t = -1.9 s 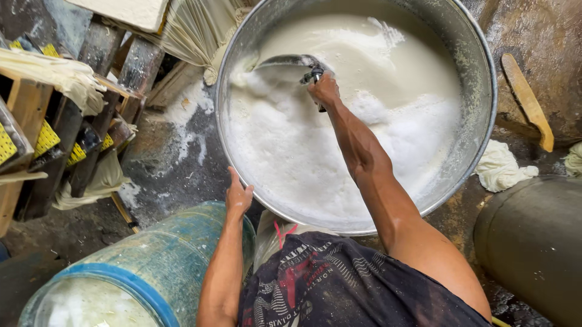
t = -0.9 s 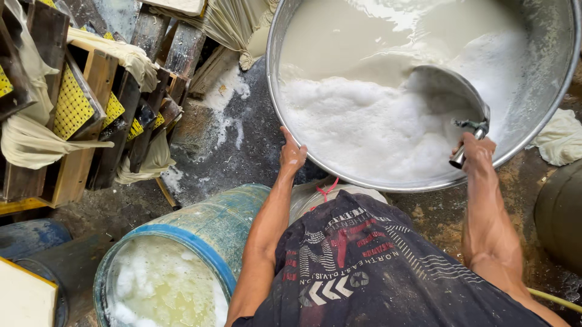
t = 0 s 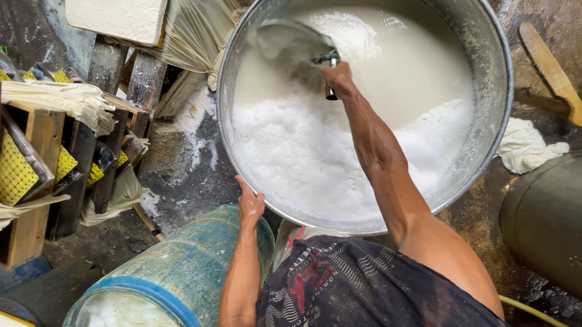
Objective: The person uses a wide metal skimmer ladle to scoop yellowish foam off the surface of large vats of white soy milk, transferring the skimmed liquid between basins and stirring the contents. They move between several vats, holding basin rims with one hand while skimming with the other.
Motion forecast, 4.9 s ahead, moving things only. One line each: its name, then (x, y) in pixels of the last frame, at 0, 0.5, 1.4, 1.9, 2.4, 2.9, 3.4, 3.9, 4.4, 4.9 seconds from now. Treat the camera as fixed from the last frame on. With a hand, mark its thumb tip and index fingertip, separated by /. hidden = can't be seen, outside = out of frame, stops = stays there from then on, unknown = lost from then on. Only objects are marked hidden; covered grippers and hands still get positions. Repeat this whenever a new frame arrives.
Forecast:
wide metal skimmer ladle: (296, 45) (335, 86) (388, 123) (320, 53) (297, 89) (339, 127) (317, 126) (117, 188) (115, 321) outside
left hand: (262, 191)/(232, 171) (264, 186)/(232, 164) (265, 184)/(236, 163) (261, 189)/(233, 168) (262, 188)/(233, 168) (224, 195)/(201, 181) (157, 312)/(142, 319) (193, 314)/(188, 310) outside outside
right hand: (316, 59)/(319, 67) (344, 98)/(363, 82) (390, 163)/(389, 165) (335, 85)/(333, 90) (316, 102)/(320, 101) (344, 145)/(346, 133) (306, 120)/(316, 114) (175, 211)/(174, 205) (136, 294)/(136, 288) (191, 310)/(193, 310)

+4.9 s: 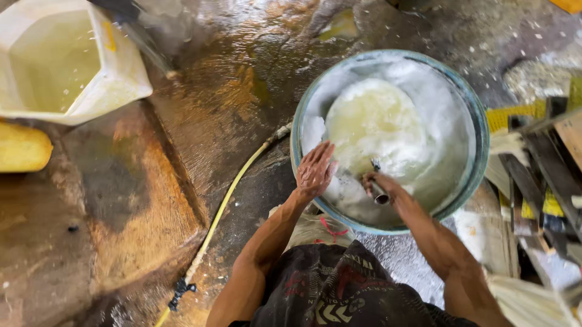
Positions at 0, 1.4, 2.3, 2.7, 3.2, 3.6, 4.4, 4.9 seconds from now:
wide metal skimmer ladle: (375, 127) outside outside outside (438, 117) (386, 125) (439, 218) outside
left hand: (334, 162)/(330, 144) outside (390, 195)/(399, 180) (349, 163)/(348, 146) (347, 156)/(343, 140) (342, 157)/(335, 135) (345, 148)/(345, 134) (410, 260)/(422, 247)
right hand: (360, 168)/(359, 173) outside outside (436, 325)/(426, 323) (438, 156)/(454, 162) (368, 162)/(366, 167) (410, 271)/(405, 276) outside

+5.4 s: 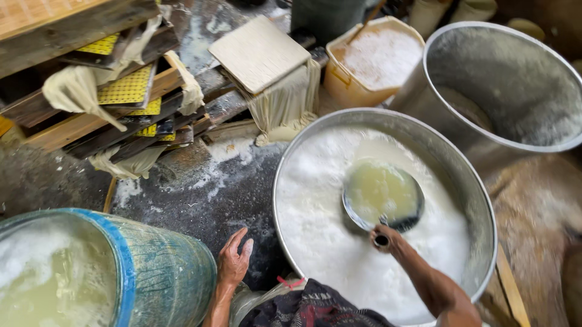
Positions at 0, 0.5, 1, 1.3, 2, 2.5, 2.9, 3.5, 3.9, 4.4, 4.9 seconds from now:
wide metal skimmer ladle: (382, 196) (435, 213) (288, 156) (105, 235) (61, 294) (57, 291) (179, 228) (348, 201) (441, 219) (420, 182) (350, 141)
left hand: (250, 240)/(244, 229) (181, 243)/(172, 232) outside outside outside outside outside (188, 261)/(179, 249) (279, 224)/(260, 212) (275, 231)/(262, 213) (276, 228)/(260, 212)
right hand: (363, 224)/(366, 226) (410, 239)/(410, 242) (293, 214)/(294, 219) (168, 271)/(174, 278) (102, 302)/(111, 302) (118, 296)/(124, 296) (224, 255)/(228, 261) (345, 237)/(346, 241) (434, 257)/(430, 265) (419, 203)/(418, 205) (355, 157)/(357, 165)

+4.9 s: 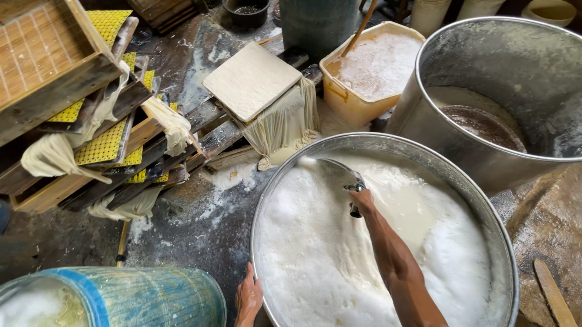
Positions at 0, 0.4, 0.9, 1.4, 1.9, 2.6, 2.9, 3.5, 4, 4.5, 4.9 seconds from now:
wide metal skimmer ladle: (338, 171) (342, 207) (413, 270) (419, 276) (361, 190) (366, 234) (410, 270) (415, 267) (365, 187) (362, 223) (407, 267)
right hand: (346, 188)/(349, 196) (348, 222)/(359, 221) (418, 288)/(430, 298) (413, 319)/(412, 322) (366, 216)/(365, 220) (376, 251)/(391, 248) (418, 290)/(434, 296) (405, 307)/(408, 312) (372, 210)/(369, 215) (369, 236)/(373, 241) (414, 286)/(417, 297)

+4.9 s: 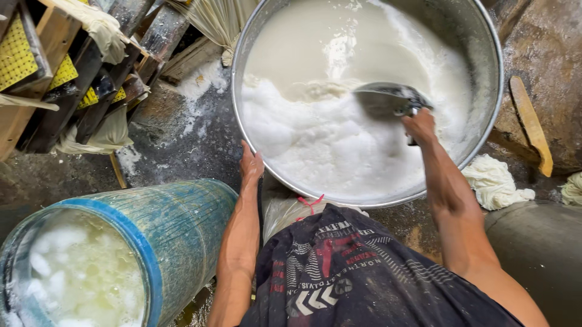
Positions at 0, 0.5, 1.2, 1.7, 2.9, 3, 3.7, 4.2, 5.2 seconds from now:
wide metal skimmer ladle: (393, 98) (402, 110) (316, 24) (346, 74) (357, 67) (339, 44) (323, 85) (366, 125) (73, 181)
left hand: (263, 144)/(239, 131) (263, 145)/(239, 132) (260, 151)/(236, 139) (262, 147)/(238, 134) (260, 148)/(237, 135) (260, 149)/(236, 137) (261, 145)/(237, 132) (255, 144)/(235, 132) (131, 289)/(123, 294)
right hand: (400, 114)/(404, 123) (407, 149)/(404, 152) (334, 45)/(334, 55) (351, 83)/(365, 88) (367, 95)/(361, 103) (350, 75)/(347, 81) (334, 94)/(338, 99) (371, 139)/(370, 135) (150, 213)/(157, 215)

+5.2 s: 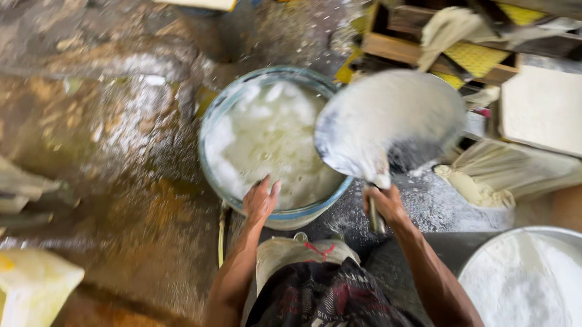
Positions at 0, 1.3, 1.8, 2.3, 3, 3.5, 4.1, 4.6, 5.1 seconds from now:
wide metal skimmer ladle: (389, 124) (294, 140) (402, 201) outside outside outside (336, 116) (291, 120) (283, 126)
left hand: (280, 181)/(269, 172) (273, 181)/(248, 166) (268, 175)/(260, 163) (424, 257)/(424, 240) (437, 279)/(434, 262) (347, 188)/(342, 170) (280, 177)/(269, 170) (274, 180)/(265, 174) (270, 177)/(263, 168)
right hand: (367, 189)/(364, 194) (321, 177)/(319, 185) (407, 260)/(408, 268) outside outside outside (347, 171)/(347, 178) (300, 147)/(306, 156) (293, 162)/(297, 165)

